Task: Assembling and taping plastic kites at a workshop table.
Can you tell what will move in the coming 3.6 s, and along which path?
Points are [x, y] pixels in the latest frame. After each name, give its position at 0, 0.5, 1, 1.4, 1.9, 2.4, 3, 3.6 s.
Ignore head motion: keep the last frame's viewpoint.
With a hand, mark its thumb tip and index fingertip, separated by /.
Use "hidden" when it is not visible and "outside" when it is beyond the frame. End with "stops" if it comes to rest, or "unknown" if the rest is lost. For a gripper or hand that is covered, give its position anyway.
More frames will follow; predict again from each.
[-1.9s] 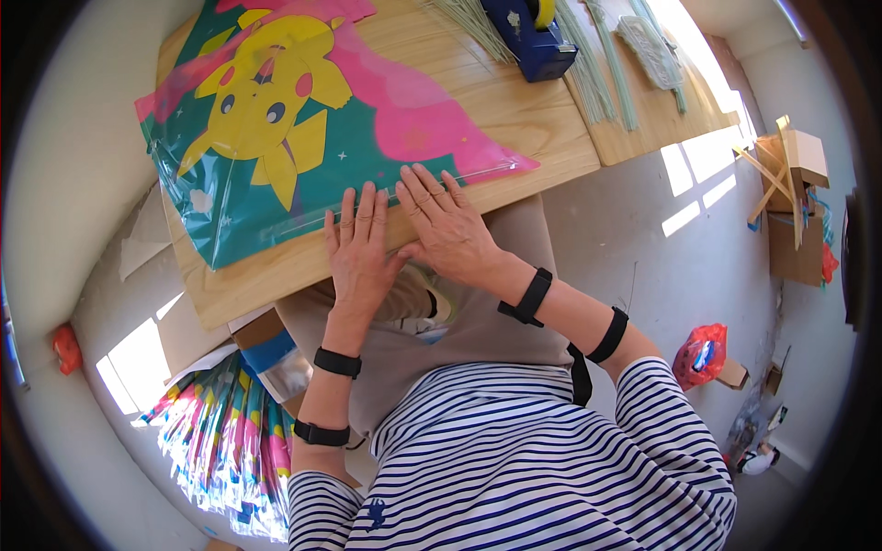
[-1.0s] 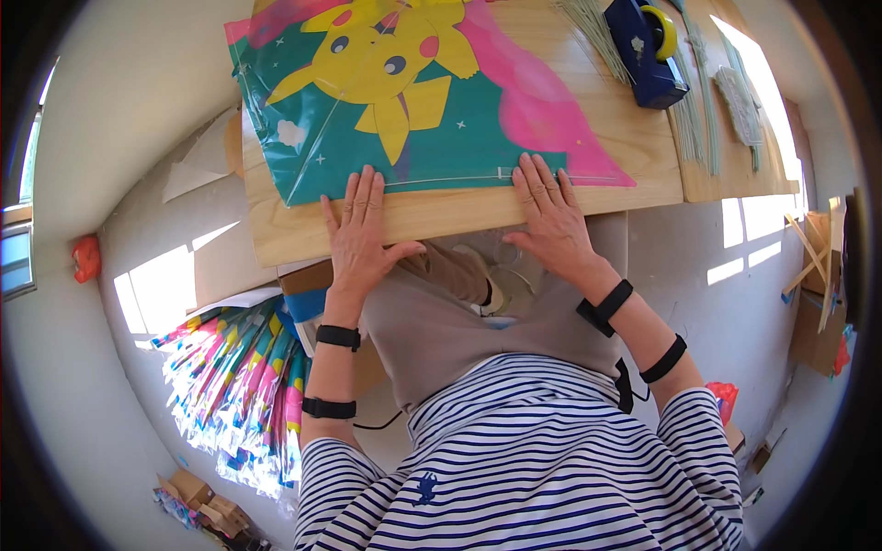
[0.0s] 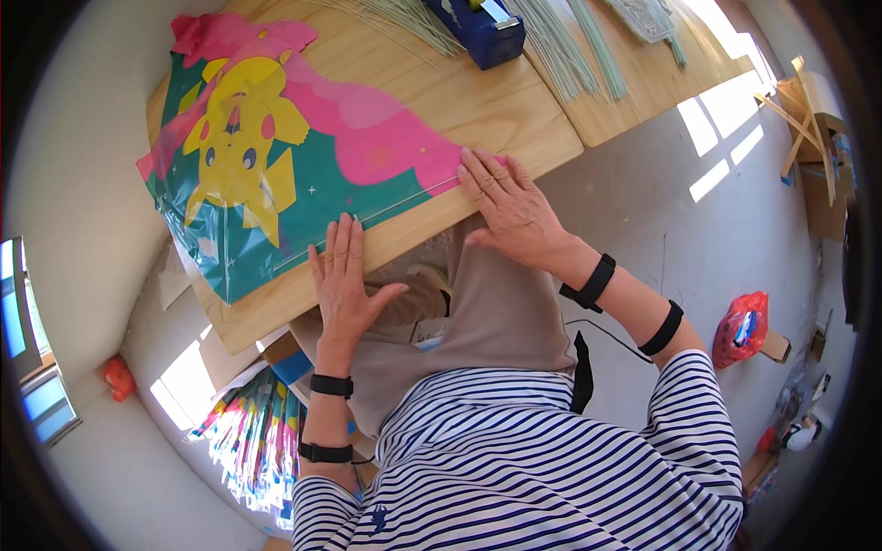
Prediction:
right hand: [472, 240]/[465, 169] [496, 157]/[499, 151] [496, 157]/[497, 157] [497, 155]/[496, 156] [497, 155]/[496, 156] [491, 149]/[494, 147] stops

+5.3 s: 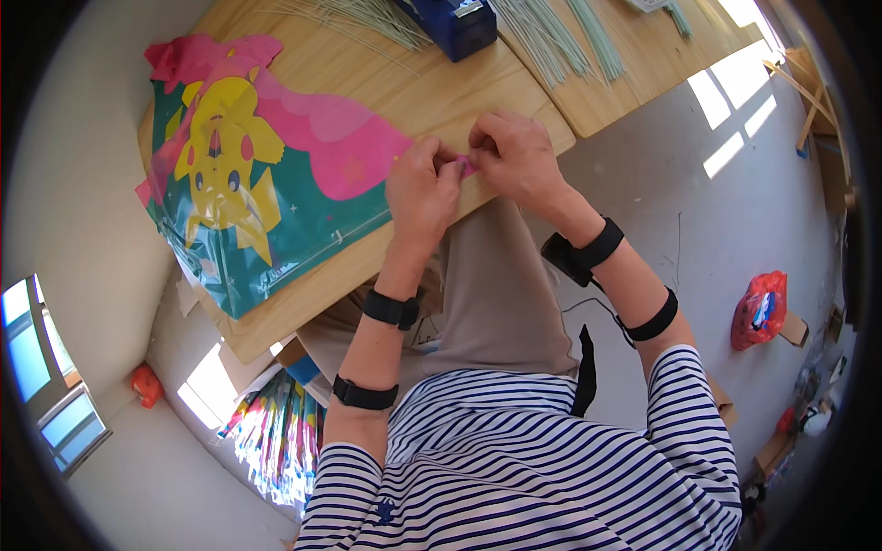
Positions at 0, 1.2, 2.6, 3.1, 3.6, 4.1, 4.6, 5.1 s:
left hand: [456, 163]/[449, 160] [462, 169]/[459, 167] [429, 166]/[424, 158] [425, 174]/[419, 173] [422, 175]/[422, 173] [422, 173]/[420, 171] stops
right hand: [480, 151]/[482, 146] [479, 151]/[480, 147] [480, 153]/[480, 148] [474, 155]/[467, 148] [471, 163]/[462, 161] stops

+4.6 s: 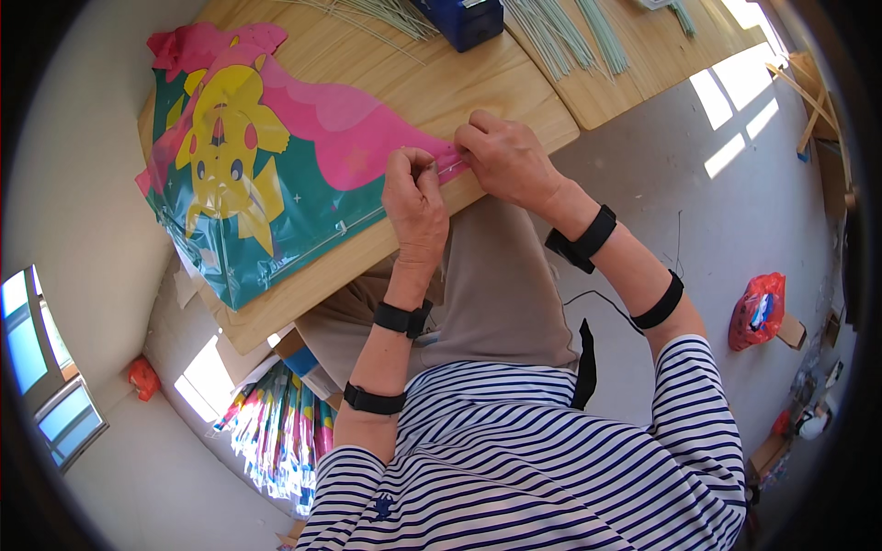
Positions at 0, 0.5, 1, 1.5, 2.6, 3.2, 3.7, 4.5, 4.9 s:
left hand: [428, 162]/[425, 161] [430, 160]/[424, 156] [439, 164]/[432, 157] [442, 162]/[432, 156] [448, 161]/[435, 157] [450, 159]/[435, 154] [452, 154]/[433, 151] [411, 239]/[400, 212] [417, 238]/[406, 208]
right hand: [472, 154]/[470, 149] [473, 153]/[469, 149] [471, 153]/[469, 149] [469, 154]/[469, 150] [490, 148]/[487, 148] [475, 145]/[483, 145] [476, 144]/[481, 140] [463, 156]/[478, 150] [483, 143]/[502, 136]

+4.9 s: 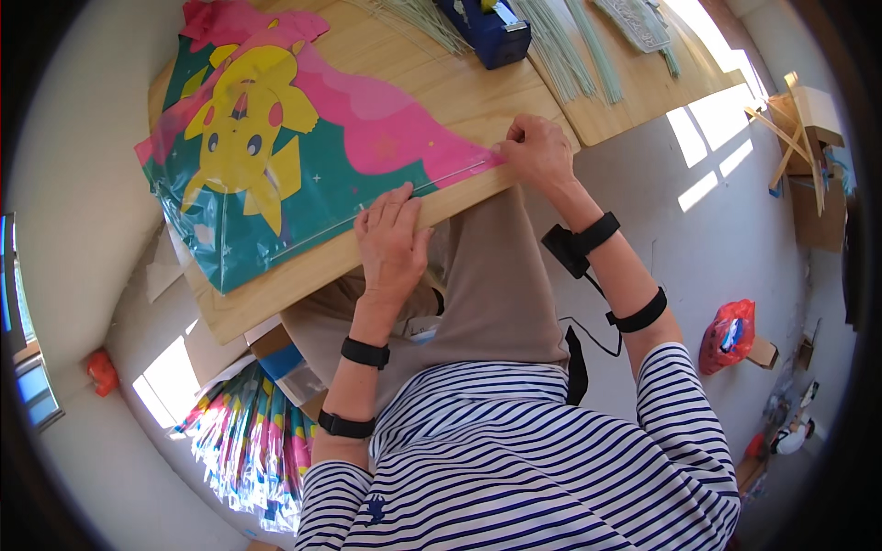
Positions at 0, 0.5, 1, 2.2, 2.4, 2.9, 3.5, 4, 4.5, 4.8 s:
strip of clear tape: hidden hidden hidden [515, 28] [516, 30] [536, 64] [529, 36] [533, 34] [531, 41] [518, 53]
left hand: [424, 233]/[419, 201] [449, 231]/[440, 191] [290, 259]/[280, 251] [289, 254]/[282, 257] [287, 256]/[280, 259] [288, 254]/[281, 256] [286, 251]/[281, 252] [284, 264]/[287, 264] [412, 134]/[412, 126] [496, 53]/[481, 45]
right hand: [492, 152]/[509, 147] [502, 142]/[512, 137] [437, 168]/[447, 157] [513, 9]/[522, 15] [522, 9]/[529, 19] [554, 64]/[544, 68] [545, 42]/[539, 41] [549, 41]/[543, 41] [543, 46]/[542, 50] [533, 52]/[530, 59]

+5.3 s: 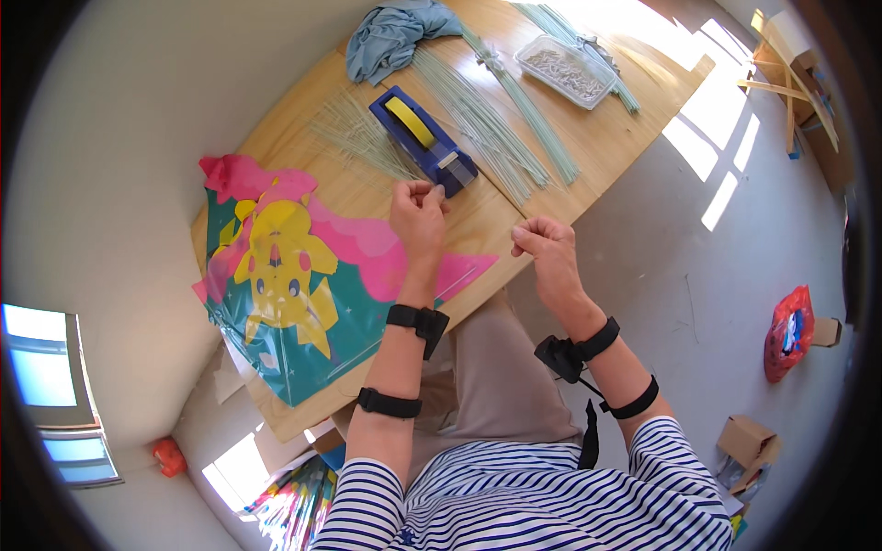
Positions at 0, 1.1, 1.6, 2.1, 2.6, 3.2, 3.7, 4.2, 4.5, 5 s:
strip of clear tape: [481, 216] [438, 273] [327, 356] [350, 348] [378, 343] [381, 345] stops
left hand: [443, 186]/[432, 188] [352, 300]/[345, 294] [270, 407]/[258, 400] [293, 386]/[286, 387] [327, 372]/[316, 374] [332, 377]/[320, 376] stops
right hand: [515, 230]/[516, 238] [470, 292]/[474, 295] [323, 364]/[330, 360] [339, 353]/[345, 350] [376, 336]/[384, 334] [375, 338]/[382, 335] [376, 338]/[383, 333] [377, 338]/[383, 334] [378, 338]/[384, 334] [387, 330]/[388, 322]

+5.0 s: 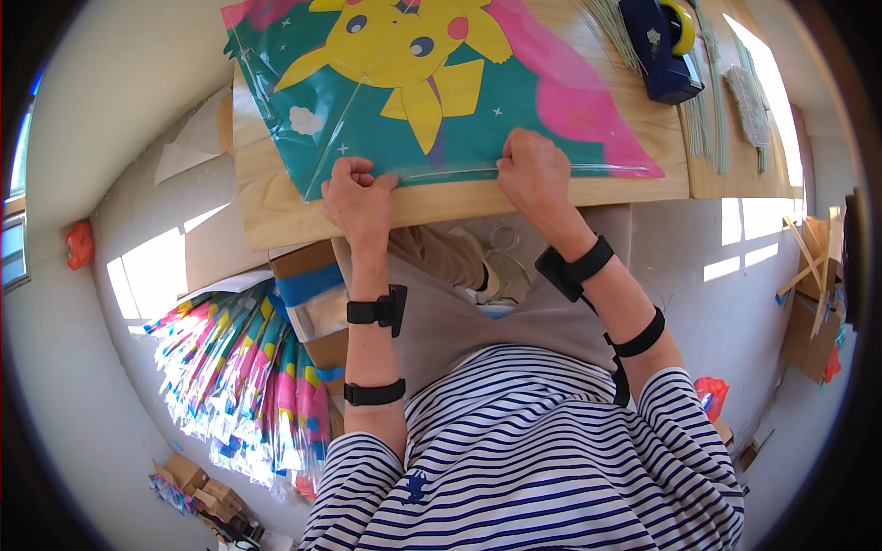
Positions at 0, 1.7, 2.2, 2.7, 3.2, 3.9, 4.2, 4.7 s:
short strip of clear tape: hidden hidden [678, 81] [676, 103] [672, 110] [520, 150] [516, 156] [513, 162]
left hand: [390, 180]/[370, 170] [377, 180]/[375, 177] [413, 200]/[412, 199] [420, 208]/[418, 207] [423, 213]/[421, 212] [512, 247]/[518, 225] [524, 239]/[530, 216] [528, 228]/[533, 206]
right hand: [505, 162]/[512, 154] [657, 97]/[663, 90] [686, 69]/[683, 74] [681, 110]/[673, 114] [674, 110]/[672, 117] [537, 152]/[542, 152] [535, 154]/[533, 153] [531, 156]/[531, 153]

